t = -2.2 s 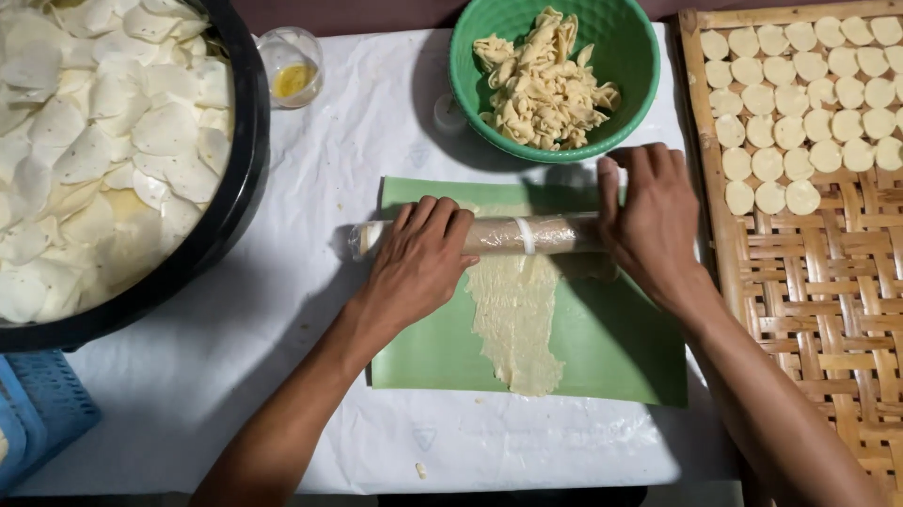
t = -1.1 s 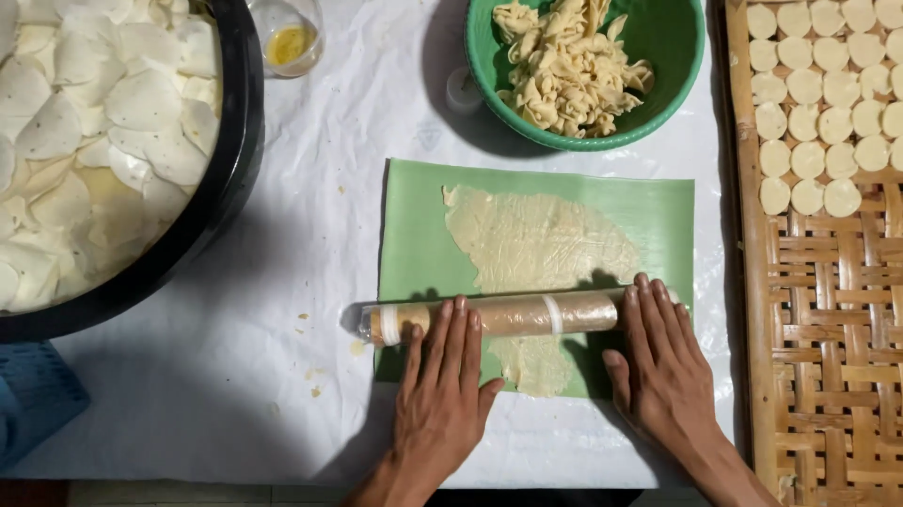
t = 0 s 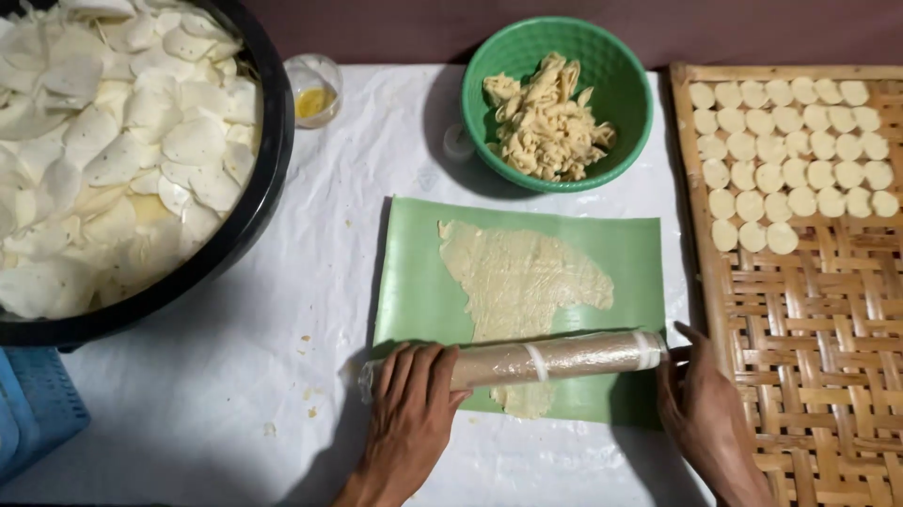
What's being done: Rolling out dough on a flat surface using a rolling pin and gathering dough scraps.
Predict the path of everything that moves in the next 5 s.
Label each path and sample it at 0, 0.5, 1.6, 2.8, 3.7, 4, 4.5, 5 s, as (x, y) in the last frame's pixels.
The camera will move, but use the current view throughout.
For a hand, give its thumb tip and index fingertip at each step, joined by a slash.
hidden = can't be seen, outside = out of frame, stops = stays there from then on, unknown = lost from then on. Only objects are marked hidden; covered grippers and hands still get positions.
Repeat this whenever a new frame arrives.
plastic-wrapped wooden rolling pin: (519, 363) (472, 258) (471, 245) (522, 246) (508, 263) (510, 279) (510, 274) (512, 288)
small dough scrap: hidden hidden (582, 264) (549, 281) (549, 297) stops
left hand: (468, 392)/(454, 349) (436, 292)/(418, 258) (440, 279)/(416, 244) (476, 275)/(462, 235) (471, 284)/(462, 248) (497, 245)/(464, 208) (495, 236)/(461, 195) (498, 284)/(477, 235)
right hand: (664, 365)/(682, 327) (618, 180)/(636, 155) (599, 280)/(593, 257) (569, 293)/(573, 291) (569, 207)/(584, 184) (572, 244)/(594, 197) (577, 234)/(599, 187) (577, 261)/(598, 212)

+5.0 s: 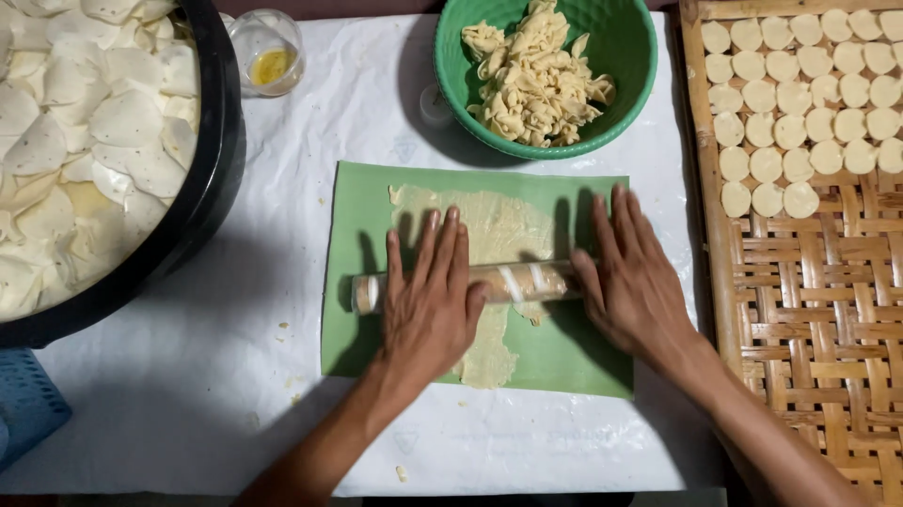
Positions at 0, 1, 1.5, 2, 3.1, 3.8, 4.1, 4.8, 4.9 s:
plastic-wrapped wooden rolling pin: (501, 284) (491, 217) (489, 258) (491, 257) (498, 290) (505, 312) (509, 338) (479, 279) (478, 266)
green rectangular mat: (480, 276) (480, 276) (480, 276) (480, 276) (480, 276) (480, 276) (480, 276) (490, 277) (490, 258)
thin rolled dough sheet: (485, 263) (485, 263) (485, 263) (485, 263) (485, 263) (485, 263) (485, 263) (490, 283) (494, 259)
left hand: (485, 280)/(462, 226) (457, 215)/(429, 202) (459, 257)/(432, 209) (460, 261)/(433, 210) (470, 291)/(440, 244) (473, 306)/(434, 251) (489, 364)/(452, 305) (421, 323)/(415, 266) (421, 306)/(419, 251)
right hand: (573, 254)/(598, 197) (559, 181)/(584, 151) (570, 253)/(601, 193) (581, 228)/(606, 185) (583, 254)/(596, 206) (581, 269)/(607, 214) (585, 333)/(614, 270) (644, 291)/(638, 310) (644, 275)/(639, 298)

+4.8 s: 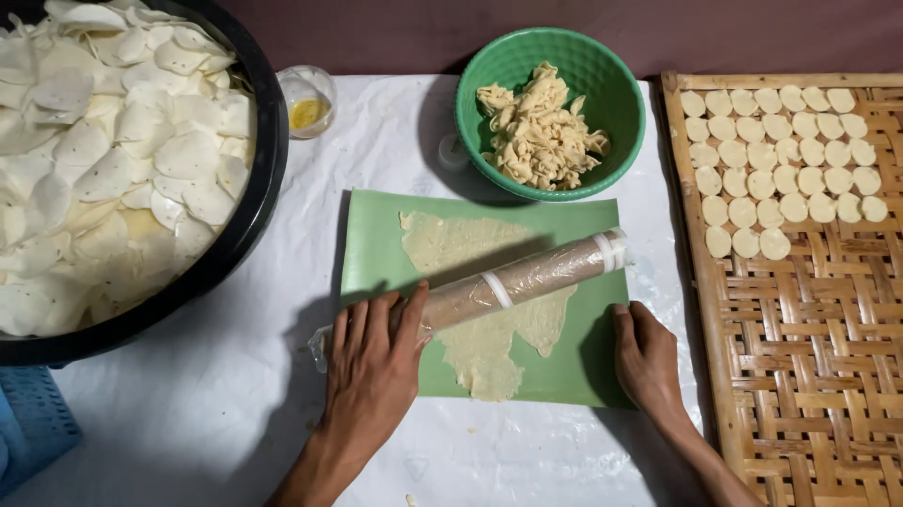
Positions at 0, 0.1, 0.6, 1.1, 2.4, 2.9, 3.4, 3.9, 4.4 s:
plastic-wrapped wooden rolling pin: (477, 296) (476, 284) (461, 253) (458, 248) (456, 247) (457, 247) (455, 248) (463, 253) (476, 274)
green rectangular mat: (485, 296) (486, 277) (480, 265) stops
thin rolled dough sheet: (488, 299) (491, 278) stops
small dough scrap: hidden hidden hidden hidden hidden hidden (655, 140) (506, 299) (499, 299)
left hand: (422, 339)/(419, 284) (422, 323)/(423, 270) (415, 292)/(419, 246) (418, 284)/(419, 238) (416, 283)/(420, 237) (418, 285)/(420, 239) (415, 284)/(416, 236) (419, 287)/(424, 240) (421, 304)/(435, 258)
right hand: (621, 311)/(616, 330) (621, 296)/(617, 317) (606, 126)/(615, 128) (610, 110)/(623, 113) (632, 123)/(630, 97) (647, 148)/(647, 145) (653, 161)/(657, 133) (519, 309)/(515, 303) (521, 333)/(507, 298)

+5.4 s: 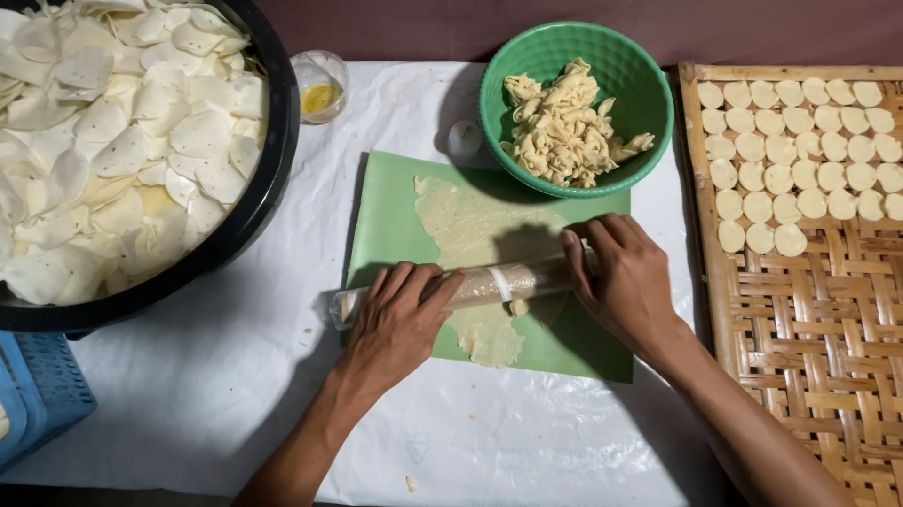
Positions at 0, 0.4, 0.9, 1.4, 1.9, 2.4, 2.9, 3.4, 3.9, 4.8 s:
plastic-wrapped wooden rolling pin: (483, 286) (480, 295) (485, 307) (486, 324) (491, 297) (495, 312) (503, 350) (530, 323) (530, 322) (516, 323)
green rectangular mat: (492, 266) (492, 266) (492, 266) (492, 266) (492, 266) (492, 266) (523, 274) (549, 270) (549, 270) (523, 285)
thin rolled dough sheet: (492, 253) (492, 253) (492, 253) (492, 253) (492, 253) (492, 253) (537, 271) (554, 272) (554, 272) (537, 279)
left hand: (446, 305)/(462, 273) (461, 265)/(430, 227) (465, 282)/(438, 236) (462, 297)/(435, 250) (469, 298)/(447, 250) (475, 325)/(463, 281) (464, 353)/(481, 322) (552, 336)/(518, 264) (547, 321)/(514, 256) (488, 337)/(508, 295)
right hand: (571, 237)/(576, 242) (548, 250)/(553, 206) (549, 270)/(566, 219) (533, 262)/(538, 221) (563, 273)/(570, 224) (636, 281)/(659, 252) (661, 325)/(675, 297) (610, 350)/(645, 299) (621, 314)/(654, 270) (664, 273)/(675, 283)

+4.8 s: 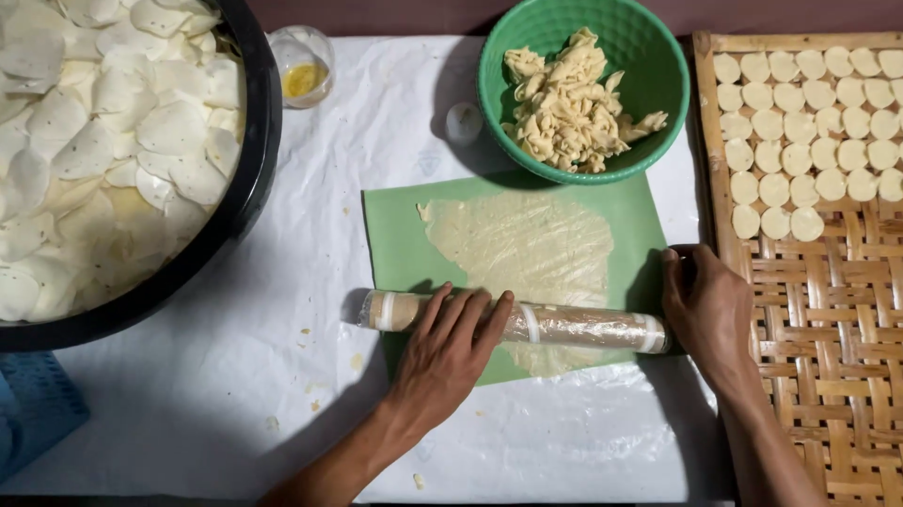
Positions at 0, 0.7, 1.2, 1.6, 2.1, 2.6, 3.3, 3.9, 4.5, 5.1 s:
plastic-wrapped wooden rolling pin: (514, 321) (402, 269) (387, 268) (385, 264) (391, 260) (474, 257) (492, 252) (501, 277) (499, 269) (496, 286)
green rectangular mat: (521, 275) (653, 283) (651, 281) (651, 281) (661, 273) (634, 302) stops
thin rolled dough sheet: (535, 268) (659, 284) (659, 280) (659, 280) (664, 281) (637, 303) stops
elongated dough scrap: (646, 125) (646, 125) (675, 88) (537, 252) (515, 259) (515, 259) (515, 259) (515, 259) (515, 259) hidden
left hand: (485, 335)/(505, 293) (403, 297)/(382, 253) (395, 286)/(374, 245) (393, 281)/(371, 242) (394, 288)/(371, 247) (462, 277)/(457, 235) (497, 231)/(465, 188) (503, 281)/(477, 226) (479, 243)/(461, 186) (483, 273)/(465, 222)
right hand: (669, 258)/(680, 267) (737, 188)/(758, 165) (685, 101)/(695, 89) (553, 261)/(555, 232) (659, 190)/(654, 161) (664, 216)/(647, 199) (544, 224)/(551, 213) (543, 276)/(547, 221) (518, 240)/(510, 199) (517, 276)/(511, 223)

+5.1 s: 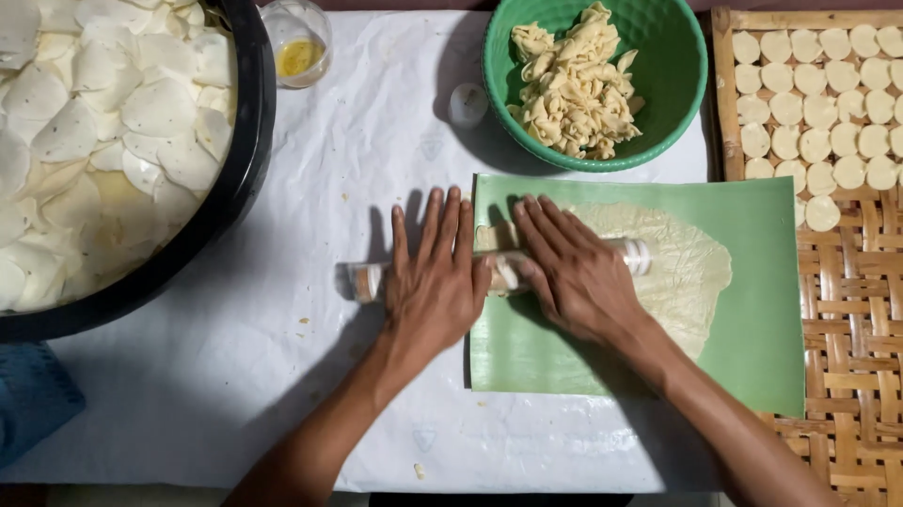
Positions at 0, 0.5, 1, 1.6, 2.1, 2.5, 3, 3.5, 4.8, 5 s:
plastic-wrapped wooden rolling pin: (497, 270) (495, 270) (505, 290) (509, 311) (516, 340) (505, 292) (508, 277) (520, 343) (498, 231) (507, 262)
thin rolled dough sheet: (643, 287) (643, 287) (643, 287) (643, 287) (643, 287) (643, 287) (643, 287) (629, 290) (619, 303) (619, 303)
left hand: (484, 257)/(466, 203) (493, 260)/(473, 202) (482, 275)/(455, 214) (490, 316)/(460, 262) (501, 387)/(469, 324) (469, 311)/(466, 262) (477, 265)/(448, 209) (470, 367)/(477, 321) (476, 200)/(442, 153) (483, 261)/(458, 204)
right hand: (519, 260)/(514, 205) (541, 238)/(518, 198) (518, 269)/(524, 204) (528, 327)/(528, 258) (543, 390)/(546, 320) (570, 246)/(568, 216) (535, 259)/(540, 192) (698, 206)/(699, 178) (539, 212)/(538, 171) (552, 275)/(545, 220)

